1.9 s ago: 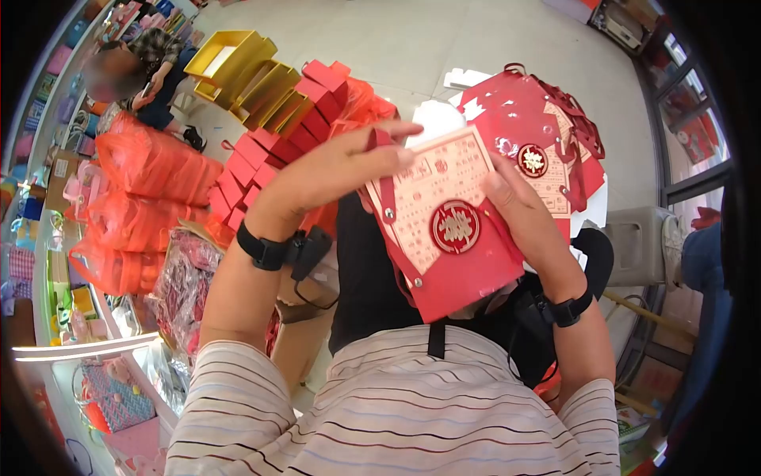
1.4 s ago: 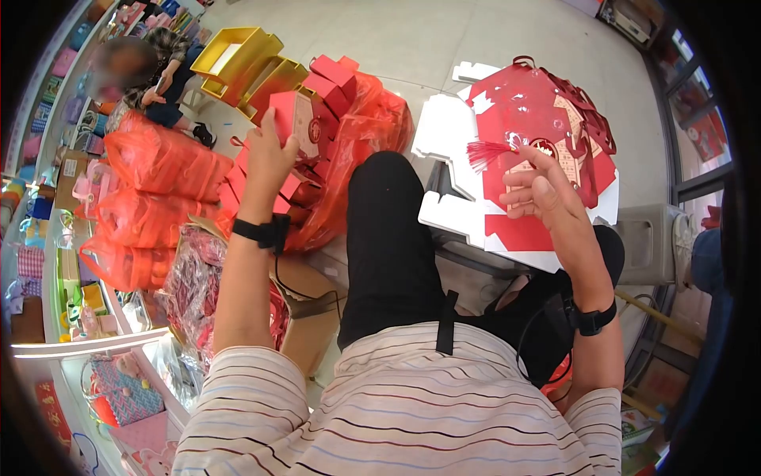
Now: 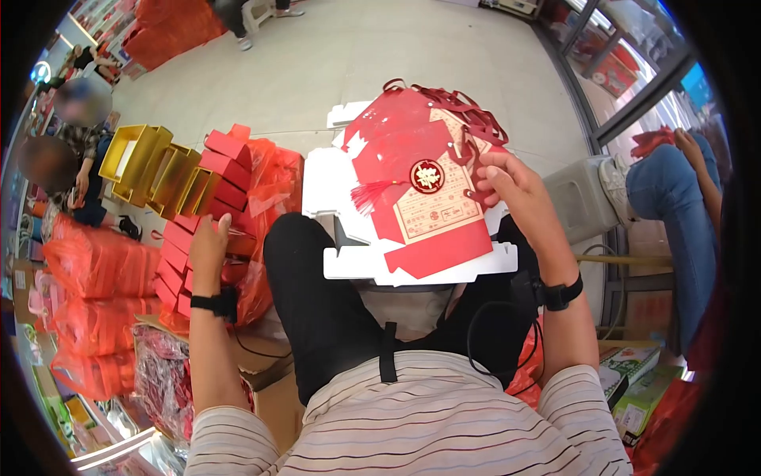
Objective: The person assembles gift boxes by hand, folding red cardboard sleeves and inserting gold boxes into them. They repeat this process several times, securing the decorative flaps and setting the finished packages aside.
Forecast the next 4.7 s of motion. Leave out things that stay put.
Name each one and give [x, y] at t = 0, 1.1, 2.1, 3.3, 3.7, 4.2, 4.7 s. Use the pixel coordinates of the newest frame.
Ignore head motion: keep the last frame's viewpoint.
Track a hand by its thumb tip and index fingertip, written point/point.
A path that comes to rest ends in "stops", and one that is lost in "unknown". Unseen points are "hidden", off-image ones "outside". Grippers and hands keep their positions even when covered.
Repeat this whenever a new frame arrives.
red cardboard sleeve with emblem: [422, 190] [406, 213] [410, 127] [365, 189] [336, 138] [396, 195] [413, 203]
left hand: [228, 215]/[214, 219] [344, 208]/[340, 198] [369, 199]/[346, 164] [309, 213]/[316, 189] [406, 258]/[320, 136] [345, 207]/[349, 180] [332, 175]/[333, 135]
right hand: [491, 167]/[479, 161] [457, 194]/[452, 191] [462, 154]/[433, 134] [436, 190]/[433, 159] [414, 203]/[403, 161] [476, 156]/[485, 112] [475, 181]/[472, 126]

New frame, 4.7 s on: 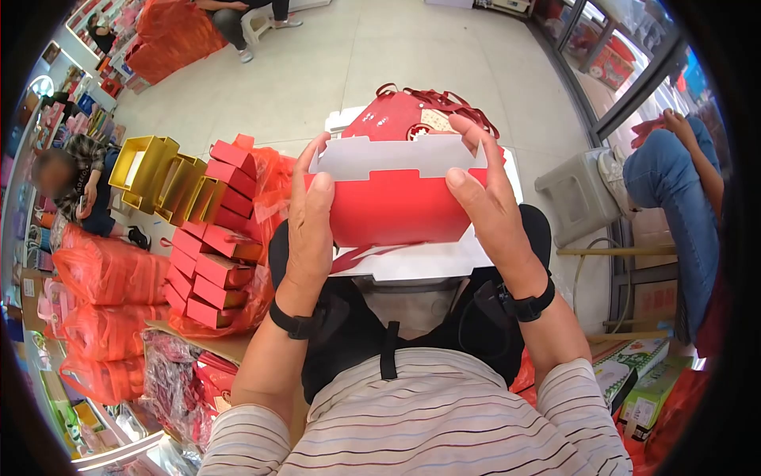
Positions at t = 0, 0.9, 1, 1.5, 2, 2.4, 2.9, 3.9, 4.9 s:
red cardboard sleeve with emblem: [396, 196] [407, 202] [408, 203] [406, 201] [406, 206] [411, 207] [423, 158] [422, 89] [412, 126]
gold box tray: [138, 164] [138, 164] [138, 164] [138, 164] [138, 164] [138, 164] [138, 164] [138, 164] [147, 108]
left hand: [321, 174]/[324, 139] [330, 187]/[336, 149] [341, 191]/[344, 151] [348, 183]/[345, 145] [358, 184]/[364, 172] [352, 179]/[364, 170] [273, 154]/[321, 146] [336, 188]/[311, 143] [137, 156]/[134, 142]
right hand: [452, 172]/[452, 122] [459, 174]/[440, 155] [453, 179]/[437, 159] [455, 171]/[441, 152] [453, 181]/[449, 173] [450, 182]/[445, 165] [462, 208]/[479, 130] [477, 82]/[440, 84] [456, 118]/[409, 124]

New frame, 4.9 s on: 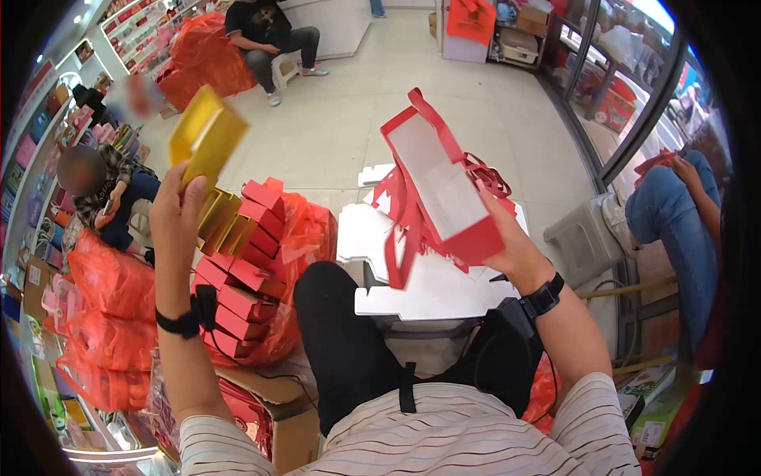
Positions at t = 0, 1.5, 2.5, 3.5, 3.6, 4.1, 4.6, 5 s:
red cardboard sleeve with emblem: [442, 184] [473, 203] [463, 199] [294, 212] [258, 224] [242, 232] [274, 200] [286, 199]
gold box tray: [207, 137] [391, 202] hidden [282, 166] [269, 181] hidden hidden hidden
left hand: [198, 180]/[193, 166] [360, 268]/[371, 247] [419, 230]/[407, 197] [242, 223]/[221, 170] [236, 218]/[217, 179] [283, 226]/[265, 211] [284, 211]/[269, 200] [290, 201]/[270, 192]
right hand: [478, 179]/[439, 182] [511, 186]/[476, 199] [491, 193]/[463, 203] [390, 203]/[375, 225] [405, 190]/[388, 218] [415, 220]/[401, 252] [426, 231]/[414, 259] [437, 236]/[423, 260]

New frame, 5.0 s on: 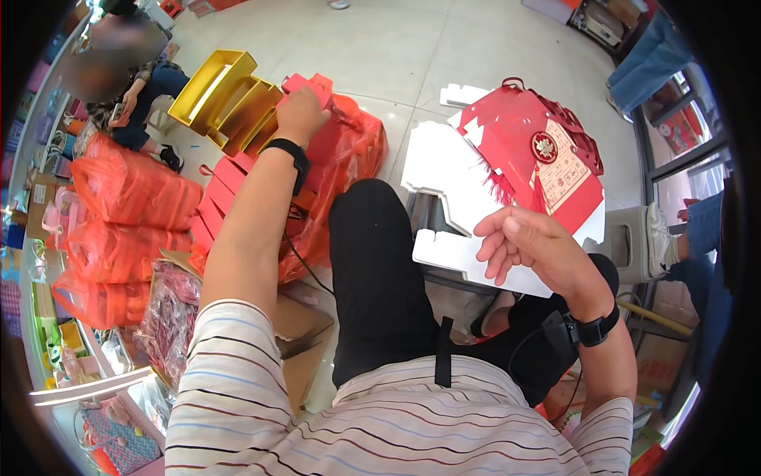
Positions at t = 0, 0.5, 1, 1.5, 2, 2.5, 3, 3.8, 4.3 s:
red cardboard sleeve with emblem: [312, 123] [302, 138] [313, 140] [355, 151] stops
red cardboard sleeve with emblem: [535, 155] [535, 155] [535, 155] [535, 155] [535, 155] [542, 160] [544, 178] [557, 205] [553, 208]
left hand: [327, 111]/[304, 99] [310, 136]/[285, 123] [314, 149]/[321, 131] [297, 169]/[307, 153] [463, 136]/[460, 110] [500, 154]/[494, 121] [512, 151]/[495, 134] [528, 119]/[509, 121] [528, 119]/[512, 125]
right hand: [509, 214]/[480, 234] [497, 225]/[473, 241] [498, 231]/[474, 244] [521, 227]/[496, 237] [588, 196]/[599, 182] [583, 202]/[600, 190] [579, 203]/[594, 199] [625, 225]/[603, 233] [597, 260]/[590, 260]

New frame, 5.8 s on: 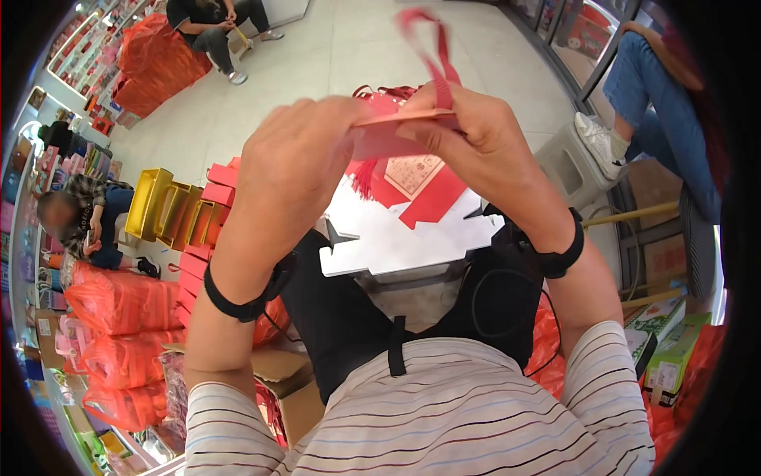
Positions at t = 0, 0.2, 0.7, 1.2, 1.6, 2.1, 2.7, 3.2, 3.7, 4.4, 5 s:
red cardboard sleeve with emblem: [398, 131] [406, 106] [392, 128] [386, 145] [354, 162] [374, 175] [383, 186] [390, 190] [389, 195] stops
left hand: [351, 134]/[358, 105] [303, 117]/[242, 71] [321, 167]/[325, 149] [285, 154]/[285, 150] [260, 147]/[269, 152] [266, 155]/[286, 128] [318, 189]/[304, 149] [315, 189]/[310, 150] [326, 188]/[329, 153] [330, 184]/[336, 177] [365, 228]/[333, 166]
right hand: [404, 149]/[400, 102] [455, 77]/[435, 71] [452, 116]/[433, 107] [464, 143]/[451, 151] [481, 145]/[468, 157] [427, 133]/[433, 116] [429, 151]/[423, 130] [438, 151]/[425, 141] [432, 172]/[423, 145] [423, 166]/[416, 158] [443, 138]/[425, 153]

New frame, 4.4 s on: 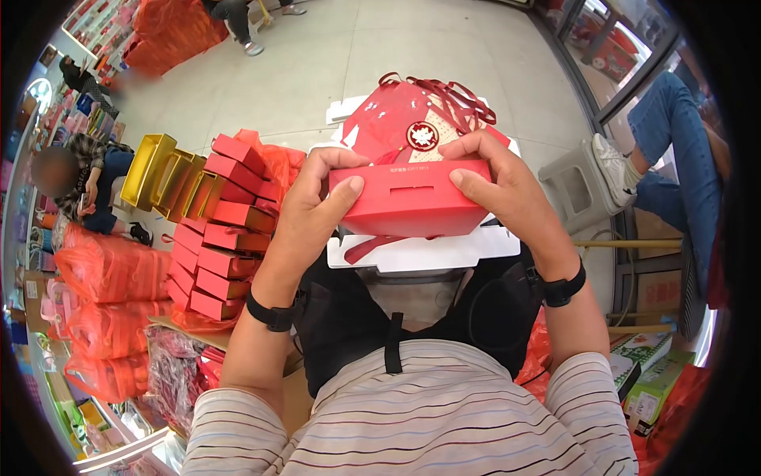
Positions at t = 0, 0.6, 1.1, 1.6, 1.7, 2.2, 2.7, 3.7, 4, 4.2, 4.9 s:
red cardboard sleeve with emblem: [410, 199] [414, 198] [359, 136] [408, 168] [412, 168] [440, 150] [441, 169] [459, 193] [453, 205] [463, 207] [465, 215]
gold box tray: [147, 170] [147, 170] [147, 170] [142, 169] [145, 166] [184, 141] [313, 202] [355, 242] [358, 250] [360, 253] [362, 254]
left hand: [356, 175]/[362, 169] [387, 228]/[359, 156] [381, 213]/[388, 175] [156, 165]/[139, 157] [154, 175]/[141, 169] [144, 188]/[148, 186] [259, 266]/[243, 234] [321, 314]/[304, 279] [326, 319]/[305, 283] [330, 329]/[307, 289] [341, 297]/[325, 274]
right hand: [458, 172]/[450, 162] [483, 146]/[458, 156] [461, 118]/[420, 116] [446, 130]/[426, 123] [441, 127]/[421, 120] [446, 137]/[416, 138] [474, 128]/[445, 132] [482, 134]/[449, 140] [477, 140]/[448, 145] [479, 142]/[449, 146] [486, 151]/[460, 147]

